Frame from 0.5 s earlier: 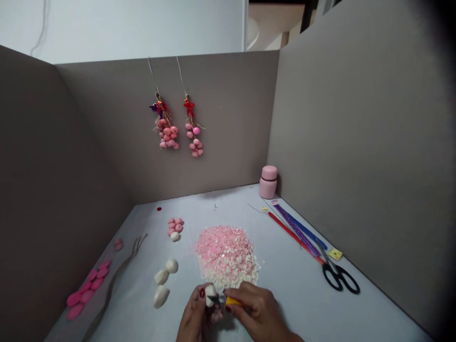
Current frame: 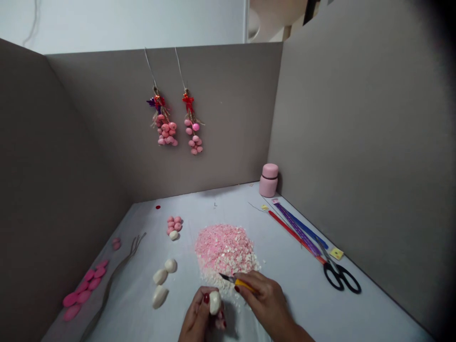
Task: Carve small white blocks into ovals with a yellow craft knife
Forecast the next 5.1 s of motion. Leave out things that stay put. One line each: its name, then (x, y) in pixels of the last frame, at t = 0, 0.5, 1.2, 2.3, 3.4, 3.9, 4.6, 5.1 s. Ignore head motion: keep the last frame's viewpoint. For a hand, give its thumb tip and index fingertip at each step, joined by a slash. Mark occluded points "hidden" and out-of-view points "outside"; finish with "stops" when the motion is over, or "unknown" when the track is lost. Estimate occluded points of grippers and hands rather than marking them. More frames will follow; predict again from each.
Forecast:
yellow craft knife: (241, 283) (261, 263) (289, 282) hidden hidden (278, 273) (274, 264) (265, 254)
small white carving block: (214, 302) (202, 285) (276, 269) hidden hidden hidden (249, 284) (235, 291)
left hand: (208, 292)/(217, 294) (205, 287)/(201, 278) outside (282, 294)/(276, 271) (214, 267)/(205, 249) (243, 286)/(250, 273) (253, 294)/(252, 284) (238, 300)/(236, 288)
right hand: (235, 286)/(231, 282) (261, 260)/(252, 258) (273, 259)/(266, 259) unknown

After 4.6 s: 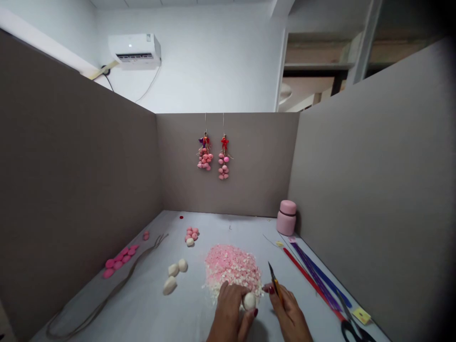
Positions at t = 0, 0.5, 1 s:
yellow craft knife: (276, 287) (268, 270) (254, 292)
small white carving block: (249, 301) (235, 301) (240, 302)
left hand: (252, 312)/(253, 303) (236, 309)/(236, 299) (229, 301)/(230, 285)
right hand: (270, 291)/(268, 288) (253, 275)/(253, 279) (242, 299)/(240, 293)

